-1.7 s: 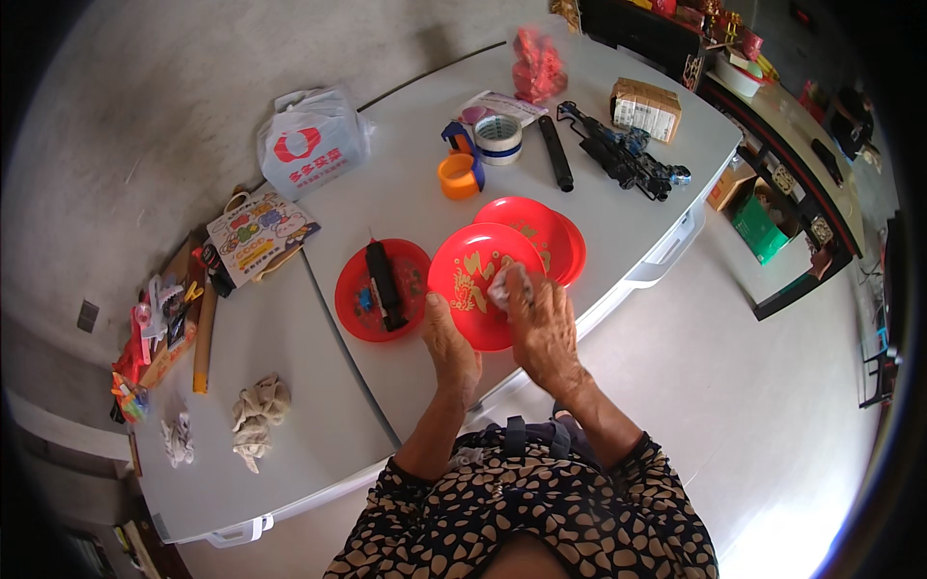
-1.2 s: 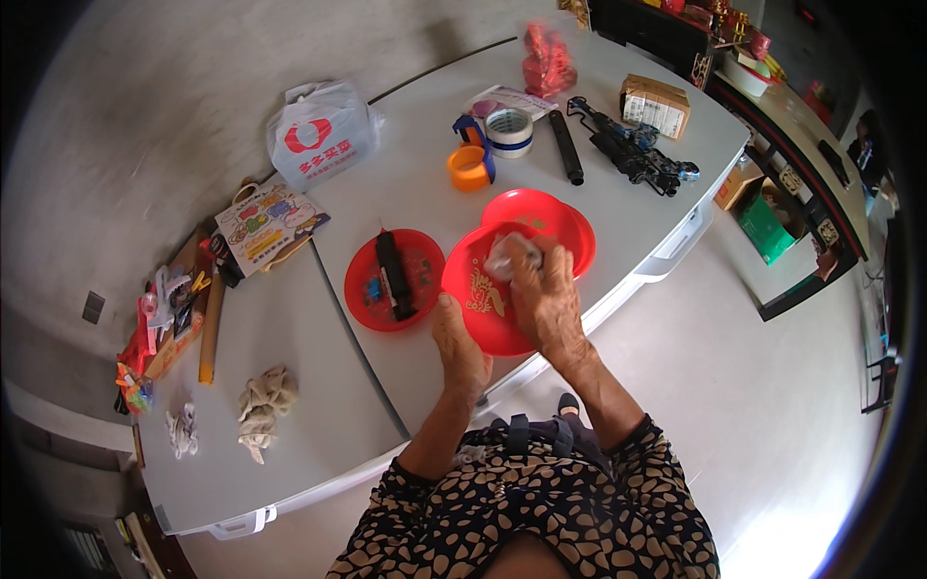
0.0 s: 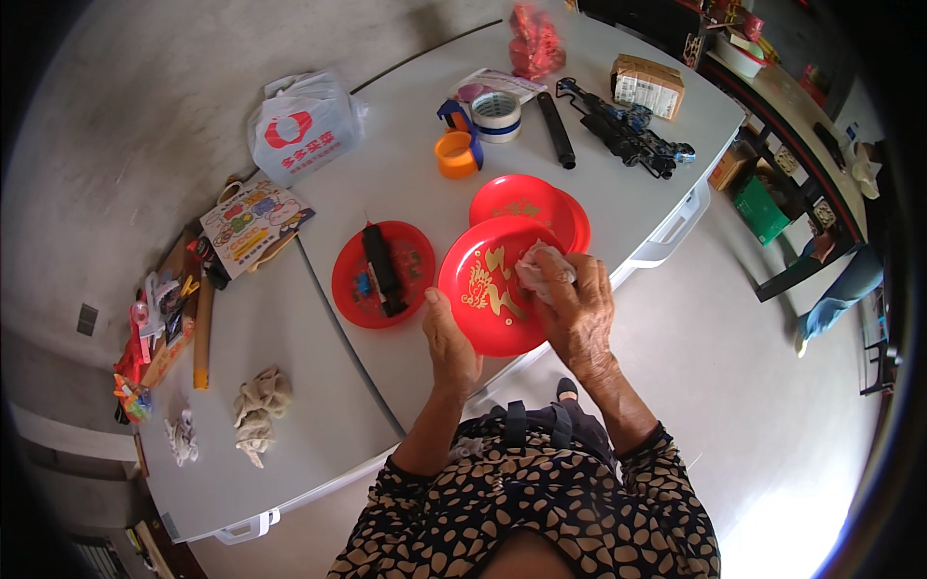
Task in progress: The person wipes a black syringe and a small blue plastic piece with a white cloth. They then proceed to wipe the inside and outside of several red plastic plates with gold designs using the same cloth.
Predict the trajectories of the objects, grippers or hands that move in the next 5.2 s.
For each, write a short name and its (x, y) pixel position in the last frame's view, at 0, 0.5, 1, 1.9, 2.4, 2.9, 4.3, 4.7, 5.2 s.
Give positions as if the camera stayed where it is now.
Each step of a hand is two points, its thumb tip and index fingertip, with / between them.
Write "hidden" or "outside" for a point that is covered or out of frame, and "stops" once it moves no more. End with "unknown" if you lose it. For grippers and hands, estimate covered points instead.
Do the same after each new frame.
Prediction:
white cloth: (543, 269) (487, 242) (541, 253) (550, 228) (506, 202) (529, 235) (455, 278) (470, 234) (467, 312)
red plate with gold design: (501, 285) (504, 293) (500, 280) (491, 253) (501, 259) (492, 256) (487, 284) (483, 289) (471, 277)
left hand: (420, 291)/(466, 275) (455, 292)/(468, 273) (449, 284)/(463, 272) (447, 267)/(447, 249) (465, 237)/(479, 236) (445, 250)/(466, 241) (413, 290)/(439, 267) (406, 290)/(437, 260) (389, 286)/(428, 262)
right hand: (535, 287)/(540, 253) (487, 263)/(486, 209) (537, 278)/(551, 226) (535, 236)/(551, 200) (513, 216)/(498, 169) (531, 259)/(544, 204) (471, 302)/(455, 265) (480, 269)/(461, 224) (485, 337)/(463, 320)

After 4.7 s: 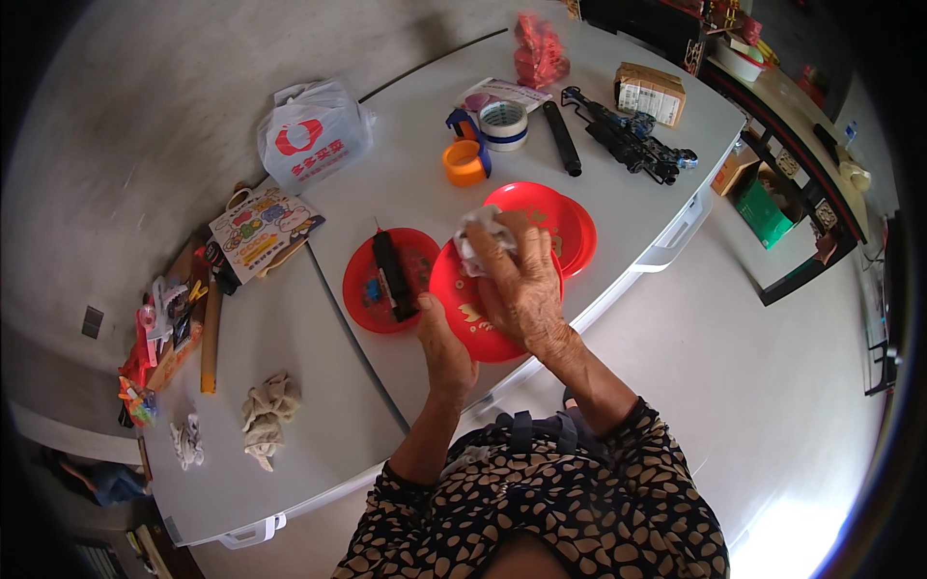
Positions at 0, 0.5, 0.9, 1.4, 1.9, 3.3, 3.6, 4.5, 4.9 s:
white cloth: (481, 239) (478, 316) (525, 247) (516, 261) (561, 291) (495, 271) (447, 304) (456, 291) (481, 261)
red plate with gold design: (494, 294) (482, 281) (505, 300) (517, 326) (494, 303) (497, 313) (500, 288) (484, 299) (483, 303)
left hand: (419, 294)/(448, 266) (401, 290)/(439, 268) (466, 299)/(469, 279) (484, 316)/(492, 299) (455, 308)/(460, 292) (499, 327)/(491, 299) (488, 330)/(478, 305) (475, 332)/(461, 303) (477, 333)/(458, 293)
right hand: (491, 273)/(473, 230) (495, 341)/(474, 324) (511, 284)/(504, 248) (513, 287)/(504, 250) (535, 311)/(539, 292) (476, 283)/(486, 238) (451, 333)/(436, 289) (459, 298)/(443, 260) (479, 271)/(477, 232)

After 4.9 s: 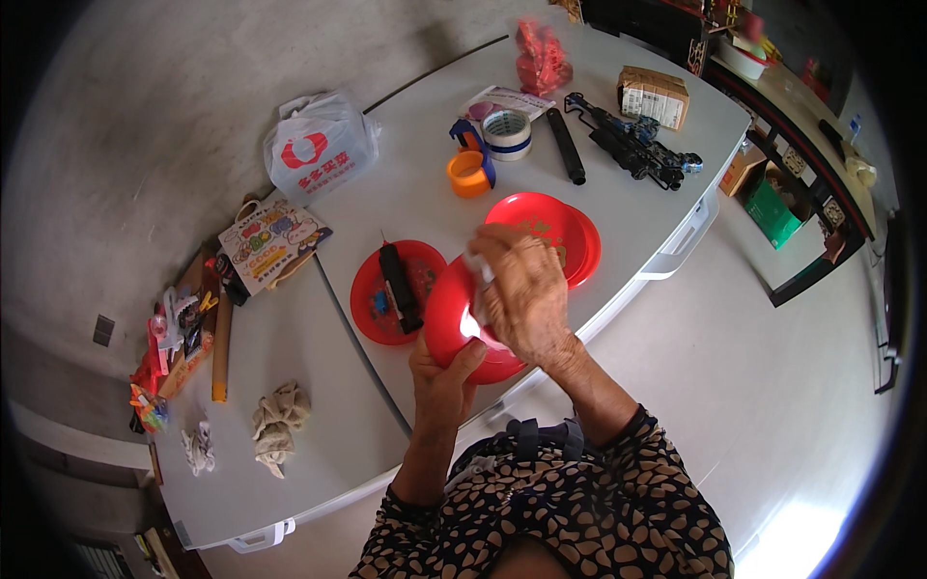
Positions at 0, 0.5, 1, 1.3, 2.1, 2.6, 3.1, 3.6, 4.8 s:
white cloth: (482, 275) (485, 327) (446, 285) (447, 355) (469, 301) (451, 321) (475, 293) (513, 291) (488, 327)
red plate with gold design: (485, 316) (474, 297) (488, 307) (475, 298) (487, 323) (485, 343) (483, 331) (486, 325) (476, 319)
left hand: (480, 345)/(461, 307) (434, 315)/(438, 282) (423, 310)/(458, 284) (406, 314)/(445, 291) (424, 323)/(455, 304) (494, 366)/(481, 316) (488, 355)/(478, 322) (490, 355)/(477, 321) (445, 330)/(456, 304)
right hand: (481, 285)/(478, 246) (488, 342)/(480, 298) (459, 299)/(447, 273) (457, 367)/(442, 348) (469, 288)/(461, 268) (464, 337)/(450, 315) (468, 293)/(480, 259) (506, 297)/(513, 261) (489, 337)/(489, 299)

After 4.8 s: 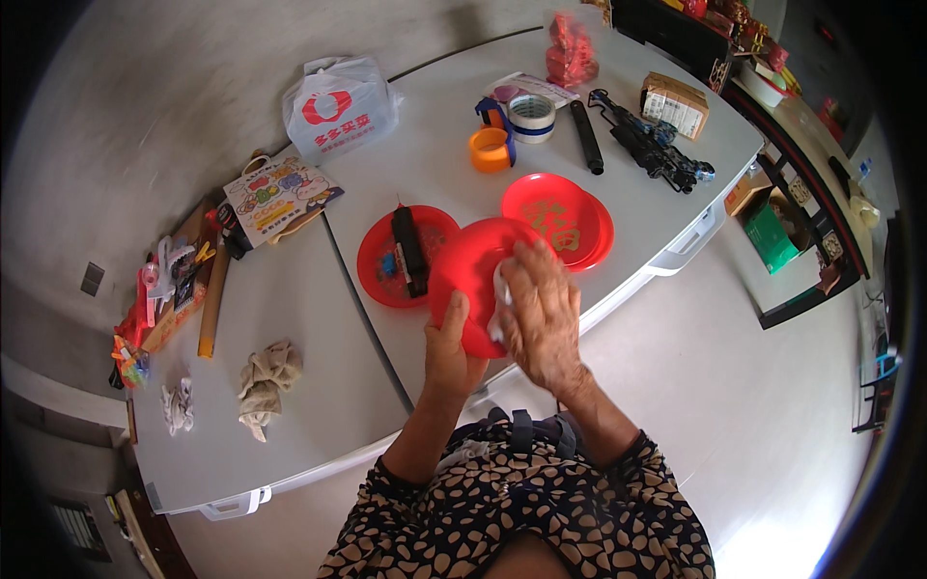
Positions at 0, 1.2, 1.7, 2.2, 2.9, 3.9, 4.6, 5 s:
white cloth: (504, 295) (513, 301) (463, 323) (521, 355) (568, 276) (476, 259) (484, 298) (467, 238)
red plate with gold design: (491, 287) (521, 326) (496, 308) (486, 308) (503, 300) (479, 300) (459, 271) (437, 244)
left hand: (460, 294)/(472, 270) (466, 301)/(506, 290) (429, 300)/(476, 284) (421, 289)/(464, 273) (456, 325)/(459, 289) (428, 302)/(451, 282) (414, 273)/(430, 260) (397, 247)/(412, 238)
right hand: (503, 306)/(509, 266) (514, 275)/(513, 249) (469, 347)/(465, 308) (519, 364)/(507, 351) (558, 264)/(568, 242) (467, 283)/(472, 246) (477, 314)/(479, 283) (463, 256)/(463, 230)

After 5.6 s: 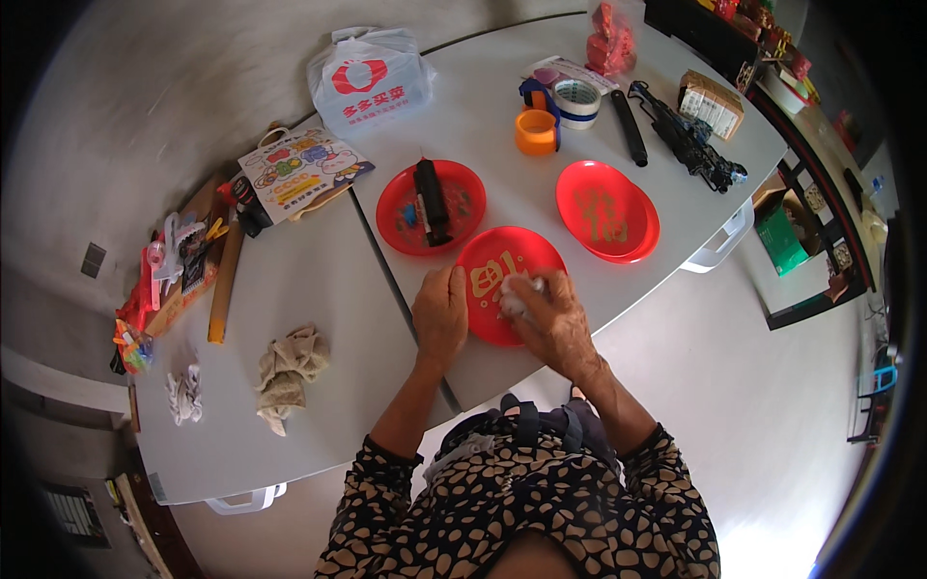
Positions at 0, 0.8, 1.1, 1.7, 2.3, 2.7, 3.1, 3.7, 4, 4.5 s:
white cloth: (520, 295) (495, 249) (538, 275) (521, 258) (500, 248) (473, 318) (501, 260) (503, 330) (524, 254) (466, 270)
left hand: (459, 270)/(457, 266) (461, 273)/(458, 265) (459, 272)/(457, 265) (458, 268)/(457, 258) (461, 272)/(462, 269) (457, 260)/(466, 268) (462, 266)/(462, 263) (461, 264)/(469, 262) (457, 263)/(466, 261) (441, 261)/(462, 260)
right hand: (519, 312)/(517, 281) (498, 268)/(495, 239) (538, 290)/(546, 268) (518, 273)/(516, 248) (499, 268)/(495, 241) (491, 331)/(470, 326) (506, 289)/(500, 260) (509, 343)/(503, 319) (516, 270)/(523, 247) (465, 300)/(458, 259)

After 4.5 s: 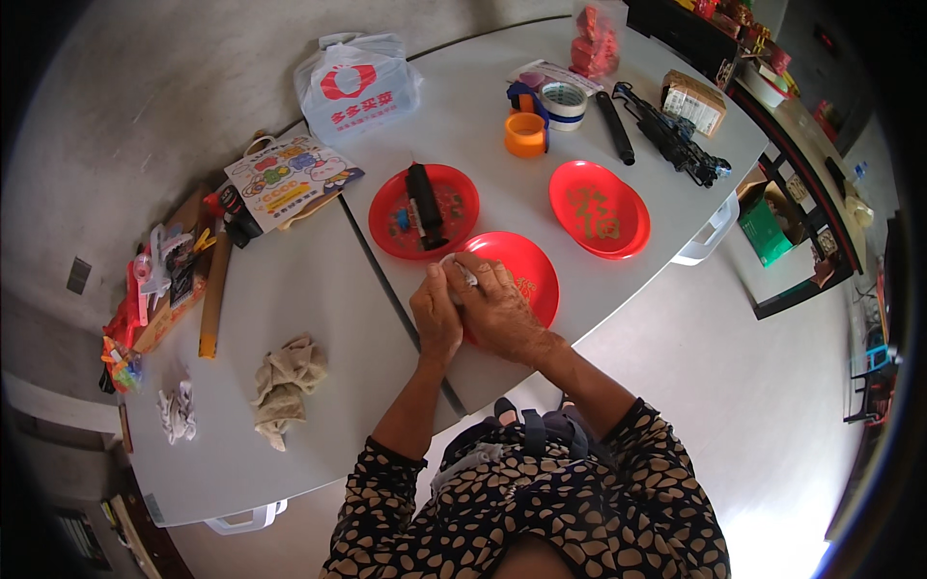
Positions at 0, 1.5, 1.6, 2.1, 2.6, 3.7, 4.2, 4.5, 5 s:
white cloth: (463, 272) (519, 255) (522, 259) (477, 270) (554, 320) (618, 244) (672, 213) (630, 241) (625, 259)
red plate with gold design: (594, 207) (594, 207) (594, 207) (594, 207) (594, 207) (596, 185) (618, 225) (616, 244) (618, 255)
left hand: (439, 264)/(458, 262) (448, 267)/(457, 282) (448, 267)/(456, 281) (449, 267)/(461, 276) (441, 272)/(438, 282) (543, 189)/(536, 201) (552, 240)/(548, 247) (562, 256)/(564, 256) (568, 260)/(565, 260)
right hand: (463, 303)/(455, 261) (520, 275)/(533, 241) (523, 281)/(537, 249) (480, 294)/(481, 264) (562, 333)/(552, 299) (617, 262)/(625, 221) (676, 207)/(677, 192) (633, 257)/(643, 222) (626, 282)/(637, 248)

